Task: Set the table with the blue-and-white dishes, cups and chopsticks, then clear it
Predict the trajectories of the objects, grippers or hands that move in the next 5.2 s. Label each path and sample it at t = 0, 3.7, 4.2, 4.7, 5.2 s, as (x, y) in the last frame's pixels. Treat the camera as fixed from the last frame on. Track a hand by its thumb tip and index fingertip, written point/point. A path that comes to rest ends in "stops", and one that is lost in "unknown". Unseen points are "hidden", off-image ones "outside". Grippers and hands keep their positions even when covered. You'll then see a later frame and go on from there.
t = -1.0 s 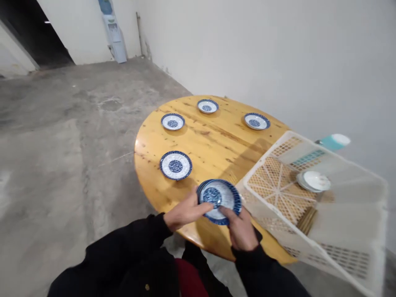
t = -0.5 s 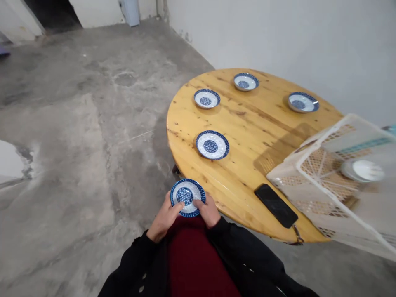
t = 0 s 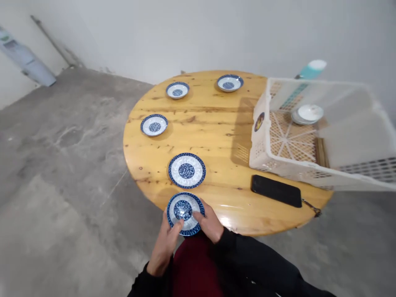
blue-and-white bowl: (185, 213) (194, 161) (191, 167) (193, 170) (193, 171)
left hand: (182, 218)/(177, 205) (186, 150)/(195, 150) (184, 154)/(192, 157) (165, 144)/(170, 146) (158, 151)/(163, 153)

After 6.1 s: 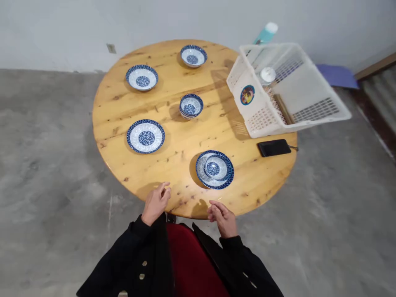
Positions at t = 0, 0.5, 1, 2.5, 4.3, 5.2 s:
blue-and-white bowl: (191, 106) (191, 106) (191, 106) (191, 106) (191, 96) (145, 133)
left hand: (169, 190)/(171, 185) (187, 243)/(188, 233) (160, 246)/(164, 233) (97, 144)/(105, 147) (175, 96)/(183, 93) (129, 126)/(141, 128)
right hand: (212, 205)/(209, 203) (216, 235)/(212, 228) (196, 235)/(194, 227) (125, 145)/(126, 145) unknown

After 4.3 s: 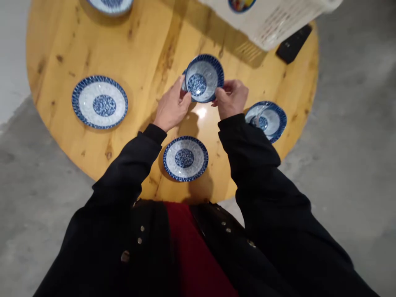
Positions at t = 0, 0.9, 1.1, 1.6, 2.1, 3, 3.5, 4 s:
blue-and-white bowl: (204, 78) (188, 162) (187, 163) (190, 163) (189, 164) (185, 164) stops
left hand: (187, 98)/(187, 83) (173, 175)/(178, 161) (167, 173)/(171, 160) (140, 176)/(143, 166) (139, 178)/(143, 168) (126, 185)/(133, 176) (128, 210)/(134, 197) (125, 246)/(130, 231)

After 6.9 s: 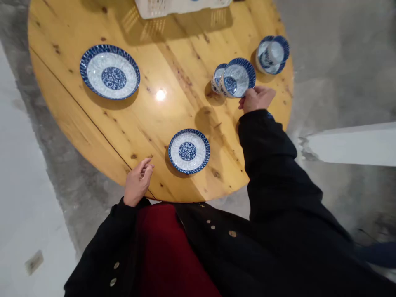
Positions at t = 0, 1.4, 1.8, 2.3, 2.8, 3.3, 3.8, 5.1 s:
blue-and-white bowl: (238, 78) (192, 153) (192, 153) (193, 153) (188, 151) stops
blue-and-white bowl: (219, 79) (219, 79) (219, 79) (219, 79) (219, 79) (219, 79) hidden (106, 79)
left hand: (151, 167)/(151, 161) (184, 142)/(186, 149) (176, 137)/(181, 142) (172, 139)/(178, 139) (164, 142)/(170, 143) (154, 150)/(159, 148) (160, 140)/(164, 139) (92, 73)/(96, 82)
right hand: (248, 91)/(238, 98) (200, 162)/(202, 165) (201, 162)/(202, 168) (199, 164)/(200, 167) (202, 161)/(202, 164) (222, 117)/(223, 121) unknown

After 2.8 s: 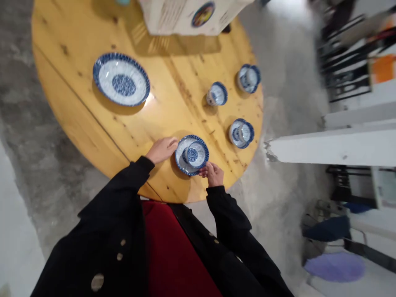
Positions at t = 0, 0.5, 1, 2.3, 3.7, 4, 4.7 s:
blue-and-white bowl: (217, 94) (217, 94) hidden (121, 83) (118, 84) (118, 71) (118, 71)
left hand: (177, 144)/(181, 145) (167, 152)/(169, 150) (173, 142)/(173, 142) (108, 77)/(111, 85) (99, 69)/(104, 76) (53, 75)/(69, 82) (141, 182)/(146, 182)
right hand: (207, 161)/(206, 164) (222, 124)/(222, 127) unknown

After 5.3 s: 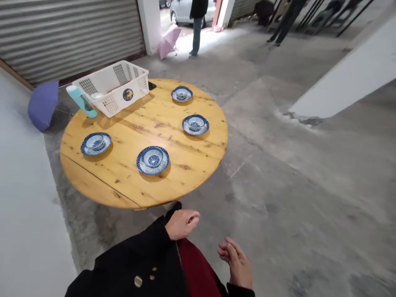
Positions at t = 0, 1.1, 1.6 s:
left hand: (196, 219)/(201, 220) (274, 141)/(275, 144) (276, 118)/(274, 122)

